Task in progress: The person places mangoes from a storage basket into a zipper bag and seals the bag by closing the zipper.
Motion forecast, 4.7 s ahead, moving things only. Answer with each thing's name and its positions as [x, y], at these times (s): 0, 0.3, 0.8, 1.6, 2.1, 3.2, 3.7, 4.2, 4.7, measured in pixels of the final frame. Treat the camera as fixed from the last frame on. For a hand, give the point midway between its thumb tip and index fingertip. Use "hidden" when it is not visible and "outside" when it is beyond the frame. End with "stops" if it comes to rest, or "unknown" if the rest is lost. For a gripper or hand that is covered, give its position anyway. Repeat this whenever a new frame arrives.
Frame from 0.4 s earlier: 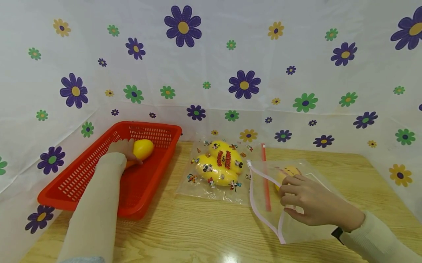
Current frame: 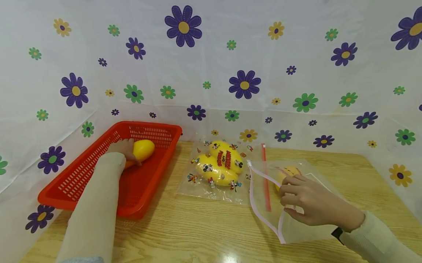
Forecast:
yellow mango: [142, 150] [142, 151] [142, 148] [145, 138] [150, 136] [166, 135] [187, 142] [204, 153] [217, 164]
left hand: [137, 153] [136, 155] [138, 149] [140, 141] [144, 139] [160, 138] [178, 144] [193, 155] [205, 164]

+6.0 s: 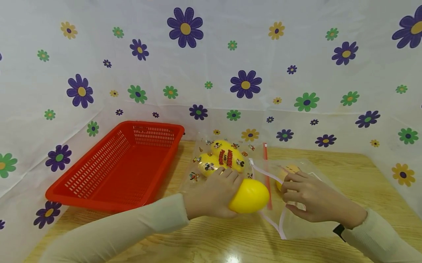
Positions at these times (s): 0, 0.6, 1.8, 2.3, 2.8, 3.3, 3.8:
yellow mango: [248, 196] [260, 196] [273, 196] [277, 196] [282, 198] [286, 201] [291, 201]
left hand: [233, 191] [242, 191] [260, 192] [264, 190] [271, 194] [273, 201] [272, 200]

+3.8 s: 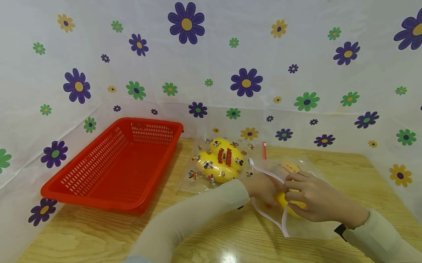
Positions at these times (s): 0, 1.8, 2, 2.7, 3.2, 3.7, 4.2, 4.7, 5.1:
yellow mango: [290, 201] hidden hidden [282, 190] stops
right hand: [276, 199] [275, 198] [274, 198] [276, 199] [277, 200] [276, 200] [275, 201] [274, 203] [269, 206]

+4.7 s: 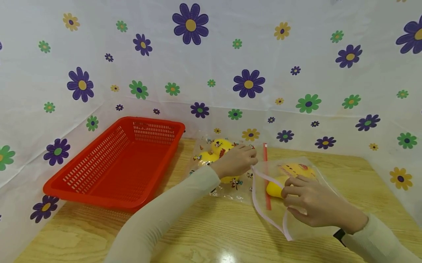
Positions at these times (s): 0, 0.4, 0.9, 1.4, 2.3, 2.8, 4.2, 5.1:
yellow mango: [283, 189] [283, 189] [283, 189] [283, 189] [283, 189] [283, 189] [294, 192] [292, 188]
left hand: [245, 162] [243, 163] [243, 164] [244, 164] [239, 173] [240, 180] [238, 181] [244, 181]
right hand: [275, 203] [270, 207] [264, 201] [264, 183] [270, 185] [285, 185] [268, 198] [249, 186]

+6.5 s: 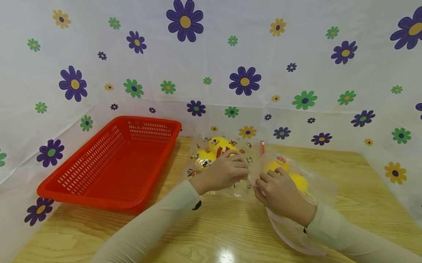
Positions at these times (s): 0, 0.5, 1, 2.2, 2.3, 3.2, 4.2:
yellow mango: [289, 186] [289, 186] [288, 187] [286, 186] [285, 186] [282, 184] [281, 181]
clear bag with pale pink zipper: [295, 198] [295, 199] [295, 199] [291, 197] [291, 197] [288, 192] [291, 189]
left hand: [238, 175] [243, 178] [242, 177] [233, 163] [233, 162] [231, 153] [243, 168]
right hand: [249, 182] [248, 185] [248, 184] [253, 190] [254, 191] [256, 194] [258, 195]

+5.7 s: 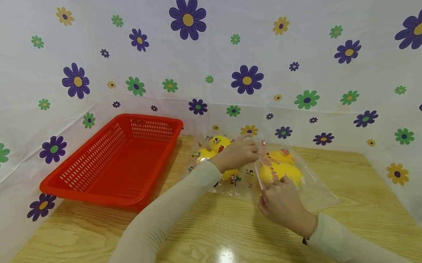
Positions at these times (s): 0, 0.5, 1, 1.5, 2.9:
left hand: [247, 156] [245, 155] [243, 156] [231, 165] unknown
right hand: [257, 195] [255, 204] [252, 206] [247, 208] unknown

